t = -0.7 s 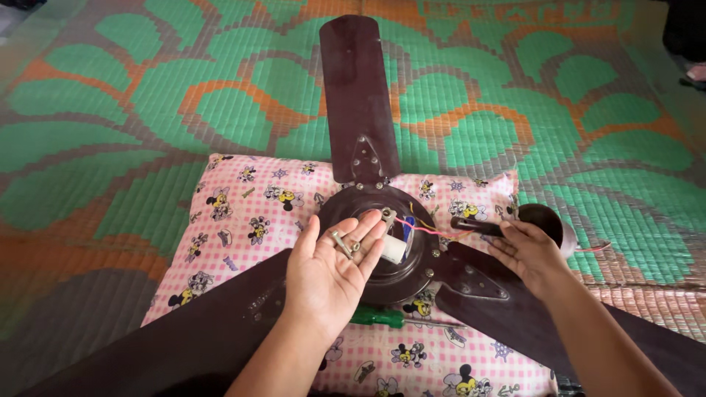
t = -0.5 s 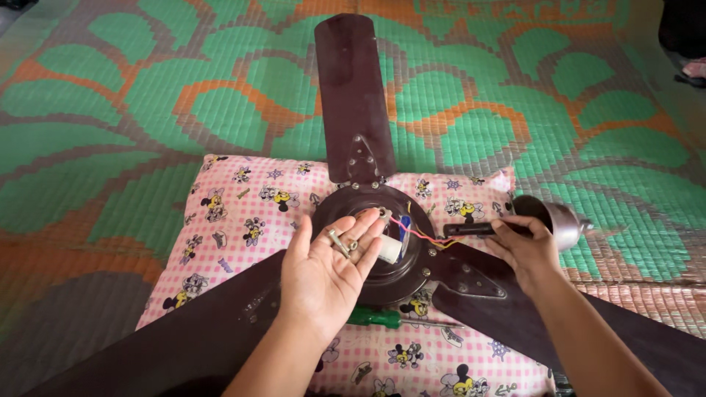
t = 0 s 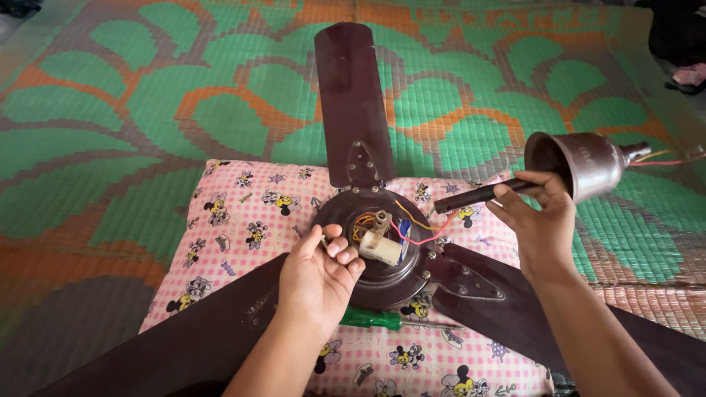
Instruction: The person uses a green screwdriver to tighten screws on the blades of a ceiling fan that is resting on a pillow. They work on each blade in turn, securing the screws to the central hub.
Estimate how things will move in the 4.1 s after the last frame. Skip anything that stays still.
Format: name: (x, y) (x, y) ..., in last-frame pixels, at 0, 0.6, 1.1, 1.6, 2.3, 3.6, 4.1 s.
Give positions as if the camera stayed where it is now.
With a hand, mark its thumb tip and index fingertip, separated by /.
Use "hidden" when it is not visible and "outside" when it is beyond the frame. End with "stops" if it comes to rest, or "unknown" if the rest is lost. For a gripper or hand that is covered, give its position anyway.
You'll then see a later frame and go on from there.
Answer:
black downrod with bell-shaped canopy and wires: (548, 174) (506, 135) (529, 111) (537, 123) (505, 127) (499, 134) (476, 112)
left hand: (317, 227)/(331, 235) (316, 230)/(327, 241) (334, 227)/(342, 237) (360, 223)/(376, 225) (353, 218)/(357, 233) (351, 229)/(347, 235) (351, 231)/(347, 234)
right hand: (501, 190)/(512, 177) (444, 173)/(458, 155) (459, 155)/(476, 133) (478, 156)/(497, 132) (438, 181)/(449, 148) (434, 178)/(442, 141) (422, 175)/(433, 157)

